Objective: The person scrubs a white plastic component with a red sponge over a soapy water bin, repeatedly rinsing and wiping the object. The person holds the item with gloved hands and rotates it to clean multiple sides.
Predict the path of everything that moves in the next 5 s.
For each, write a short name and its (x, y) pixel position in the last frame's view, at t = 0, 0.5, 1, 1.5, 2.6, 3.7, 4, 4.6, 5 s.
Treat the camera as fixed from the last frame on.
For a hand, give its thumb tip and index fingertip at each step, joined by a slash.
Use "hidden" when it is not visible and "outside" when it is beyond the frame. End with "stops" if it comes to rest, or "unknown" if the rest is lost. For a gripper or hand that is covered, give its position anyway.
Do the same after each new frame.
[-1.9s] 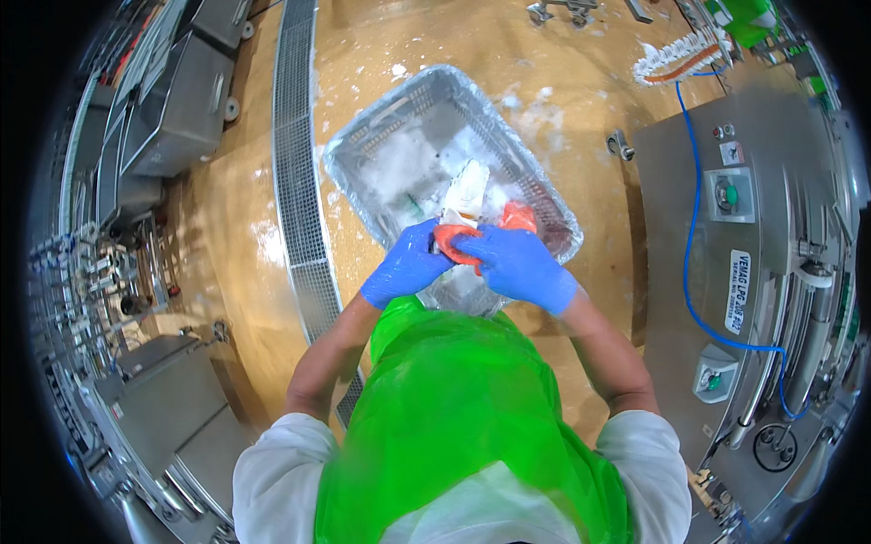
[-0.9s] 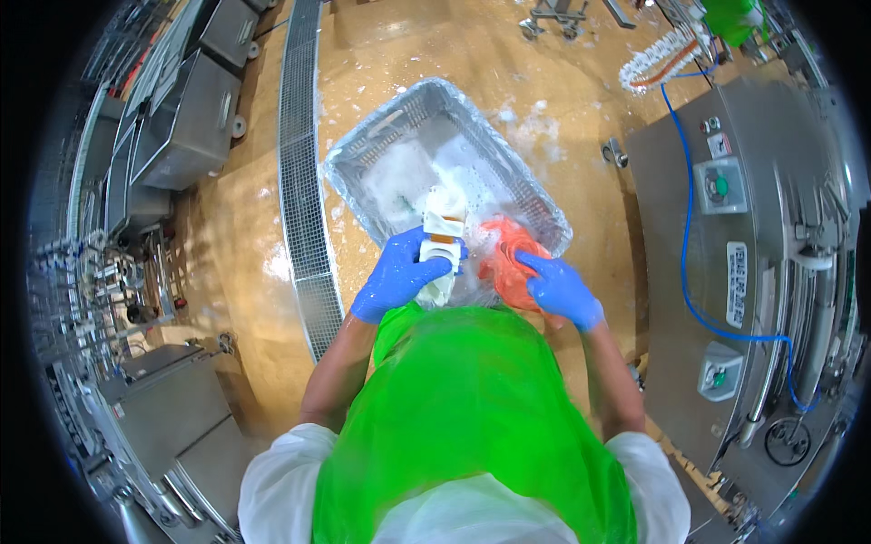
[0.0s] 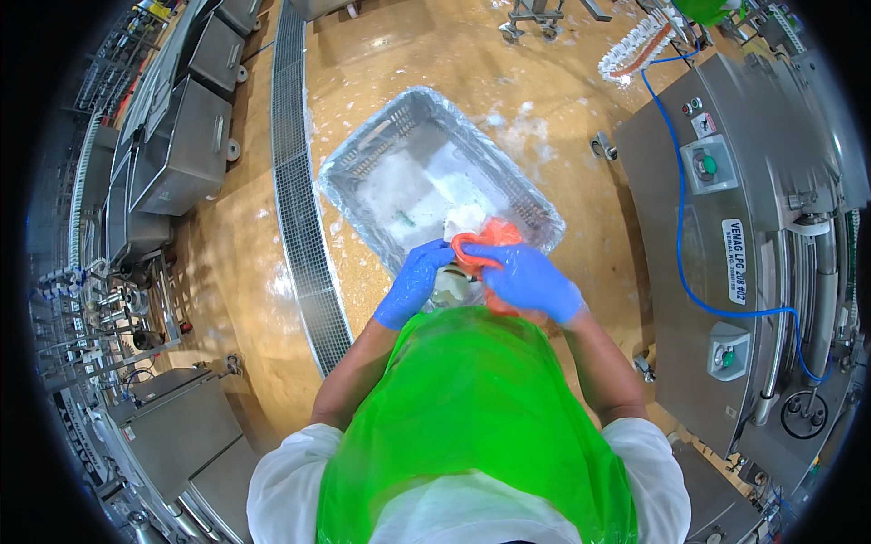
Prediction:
white segmented plastic belt with orange band: (463, 227) (469, 233) (463, 236) (463, 237) (450, 237) (468, 224) (470, 223) (467, 224) (426, 219)
orange-red cleaning cloth: (490, 248) (500, 249) (503, 265) (494, 261) (495, 264) (489, 255) (485, 253) (494, 250) (475, 242)
left hand: (446, 252)/(460, 250) (453, 250)/(471, 248) (458, 266)/(472, 251) (460, 279)/(468, 266) (449, 273)/(456, 255) (465, 270)/(475, 252) (471, 274)/(479, 258) (451, 261)/(463, 252) (411, 219)/(425, 231)
right hand: (498, 270)/(475, 248) (490, 278)/(475, 263) (505, 271)/(491, 249) (498, 291)/(468, 262) (502, 285)/(470, 257) (499, 295)/(464, 260) (483, 288)/(447, 257) (477, 287)/(461, 253) (445, 269)/(441, 247)

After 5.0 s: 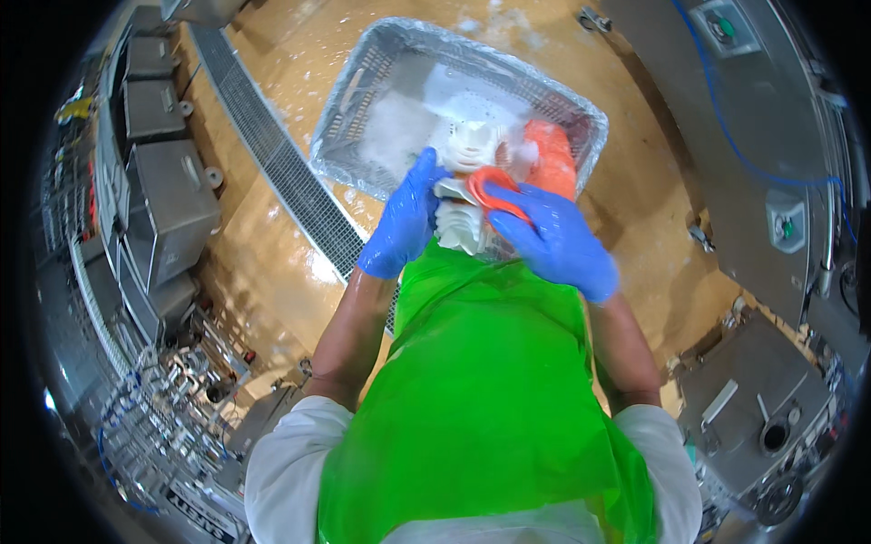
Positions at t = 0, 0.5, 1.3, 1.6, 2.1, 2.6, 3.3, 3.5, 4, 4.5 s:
white segmented plastic belt with orange band: (467, 166) (463, 184) (419, 182) (382, 180) (446, 192) (417, 178) (452, 180) (451, 169) (418, 163) (437, 189)
orange-red cleaning cloth: (538, 174) (495, 231) (431, 233) (407, 234) (457, 237) (439, 236) (453, 208) (463, 211) (423, 219) (450, 242)
left hand: (449, 174)/(471, 181) (456, 255)/(469, 228) (368, 224)/(396, 213) (360, 201)/(380, 204) (418, 193)/(440, 201) (404, 236)/(422, 231) (442, 269)/(455, 252) (441, 253)/(455, 241) (391, 204)/(416, 185) (418, 236)/(435, 218)
right hand: (514, 218)/(497, 192) (475, 275)/(453, 238) (394, 269)/(389, 220) (395, 259)/(397, 223) (471, 232)/(480, 203) (447, 234)/(455, 210) (445, 223)/(461, 212) (459, 230)/(472, 214) (426, 256)/(408, 212) (430, 283)/(408, 232)

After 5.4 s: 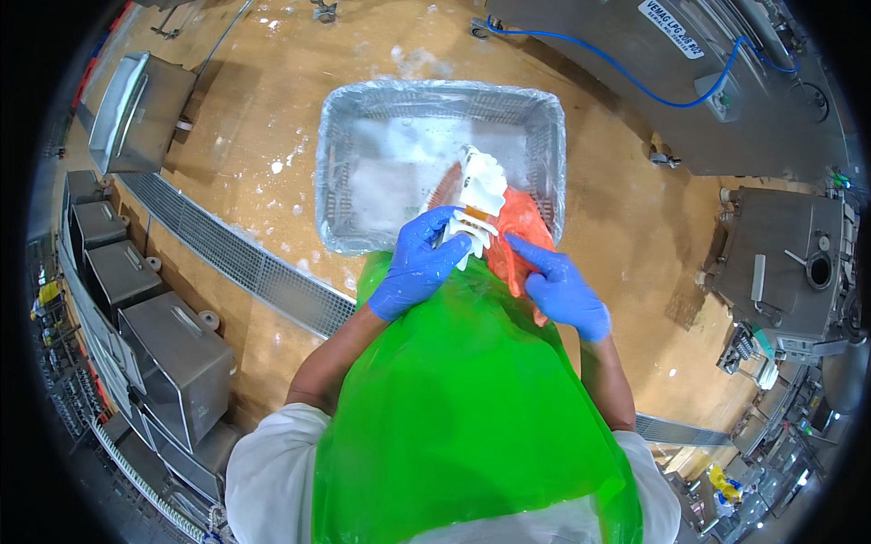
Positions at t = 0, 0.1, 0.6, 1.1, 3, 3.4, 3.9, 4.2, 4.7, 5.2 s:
white segmented plastic belt with orange band: (476, 201) (484, 201) (495, 198) (444, 208) (388, 166) (433, 165) (475, 184) (486, 199) (488, 196) (464, 186)
orange-red cleaning cloth: (519, 237) (530, 239) (529, 227) (517, 238) (488, 195) (498, 206) (521, 224) (525, 247) (536, 248) (524, 244)
left hand: (464, 241)/(471, 222) (474, 243)/(477, 223) (486, 247)/(486, 229) (442, 246)/(448, 227) (385, 199)/(390, 189) (430, 195)/(431, 179) (445, 219)/(454, 214) (464, 231)/(469, 223) (454, 223)/(461, 212) (456, 241)/(461, 225)
right hand: (534, 282)/(504, 249) (541, 284)/(512, 251) (502, 275)/(487, 237) (474, 277)/(455, 244) (431, 207)/(433, 197) (505, 202)/(489, 190) (454, 244)/(444, 224) (480, 267)/(462, 231) (477, 262)/(465, 221) (460, 271)/(464, 252)

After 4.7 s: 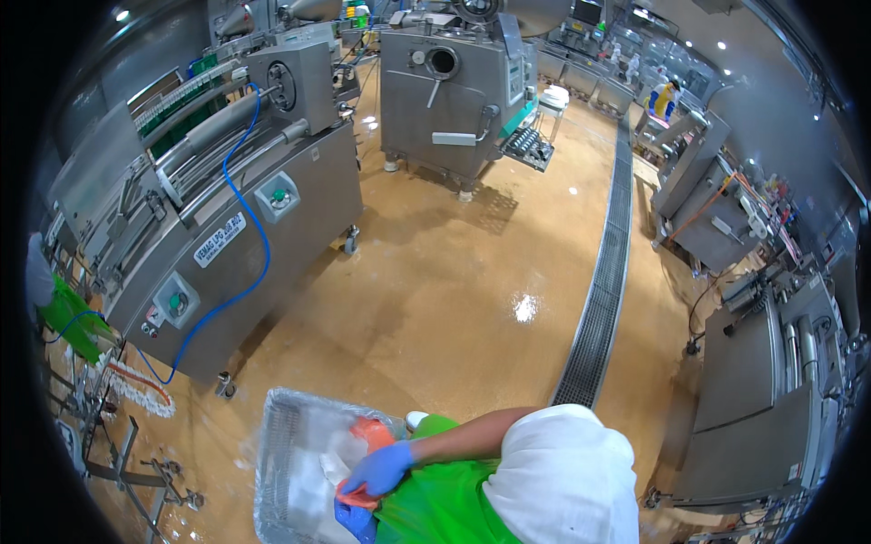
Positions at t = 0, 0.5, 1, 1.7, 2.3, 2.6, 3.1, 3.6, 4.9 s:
white segmented plastic belt with orange band: (335, 468) (323, 487) (339, 493) (338, 486) (341, 488) (344, 487) (340, 484) (346, 484) (340, 493)
orange-red cleaning cloth: (370, 446) (366, 456) (360, 465) (364, 457) (366, 455) (362, 460) (357, 470) (360, 459) (361, 447)
left hand: (352, 496)/(347, 488) (362, 500)/(354, 493) (370, 492)/(358, 492) (370, 491)/(358, 490) (370, 494)/(357, 492) (370, 497)/(361, 491) (379, 500)/(370, 492) (375, 498)/(374, 492) (359, 509)/(354, 498)
right hand: (373, 494)/(346, 493) (379, 506)/(370, 498) (382, 492)/(378, 485) (390, 491)/(387, 482) (390, 484)/(386, 480) (388, 459)/(366, 465) (392, 487)/(363, 499) (390, 479)/(360, 488) (393, 451)/(367, 455)

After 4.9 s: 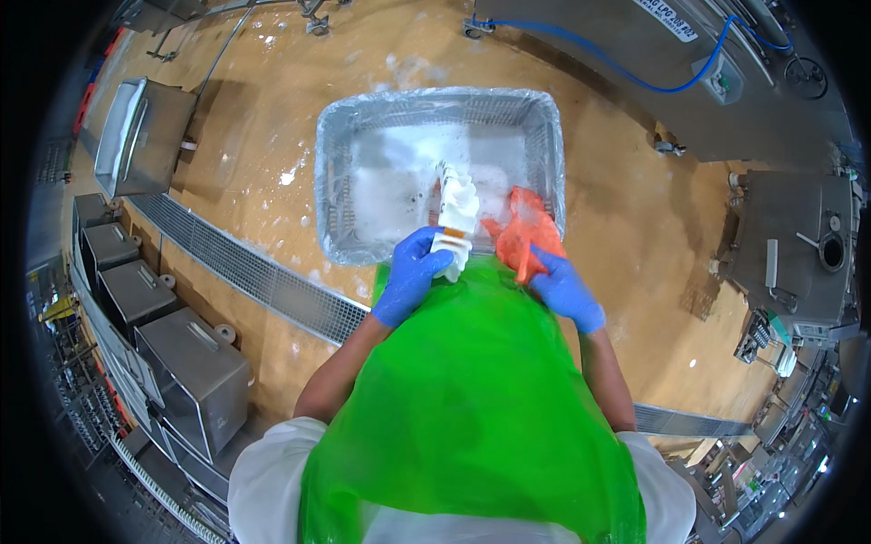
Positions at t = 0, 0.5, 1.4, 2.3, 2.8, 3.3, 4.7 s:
orange-red cleaning cloth: (527, 237) (512, 235) (530, 247) (511, 239) (512, 249) (493, 228) (516, 240)
left hand: (443, 252)/(451, 238) (431, 234)/(454, 243) (440, 254)/(460, 238) (464, 273)/(475, 259) (459, 251)/(474, 249) (456, 255)/(466, 260) (464, 270)/(479, 258)
right hand: (533, 280)/(516, 244) (514, 278)/(486, 241) (544, 295)/(521, 258) (503, 284)/(473, 249) (509, 265)/(499, 240) (481, 259)/(485, 252) (519, 228)/(516, 224)

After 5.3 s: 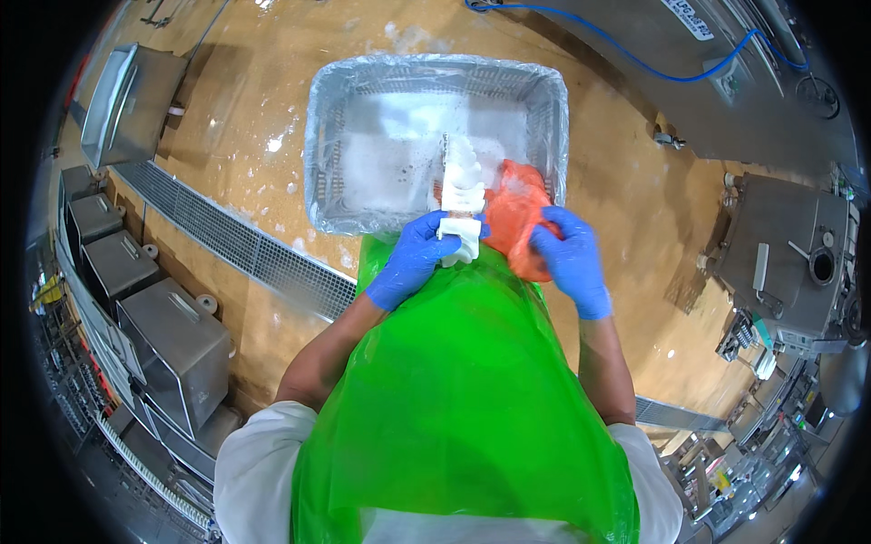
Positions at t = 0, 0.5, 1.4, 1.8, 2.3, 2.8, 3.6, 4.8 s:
white segmented plastic belt with orange band: (461, 201) (467, 206) (459, 193) (448, 197) (350, 191) (354, 178) (359, 191) (411, 196)
orange-red cleaning cloth: (519, 218) (511, 203) (497, 198) (519, 193) (453, 130) (446, 159) (488, 136) (469, 185)
left hand: (458, 245)/(473, 221) (460, 254)/(471, 232) (471, 267)/(477, 266) (432, 226)/(458, 226) (315, 231)/(335, 224) (318, 220)/(335, 212) (332, 232)/(360, 224) (478, 259)/(460, 250)
right hand: (524, 231)/(528, 221) (480, 255)/(479, 232) (476, 227)/(492, 223) (540, 179)/(540, 162) (450, 117)/(471, 105) (482, 178)/(488, 173) (467, 169)/(480, 155) (469, 218)/(468, 211)

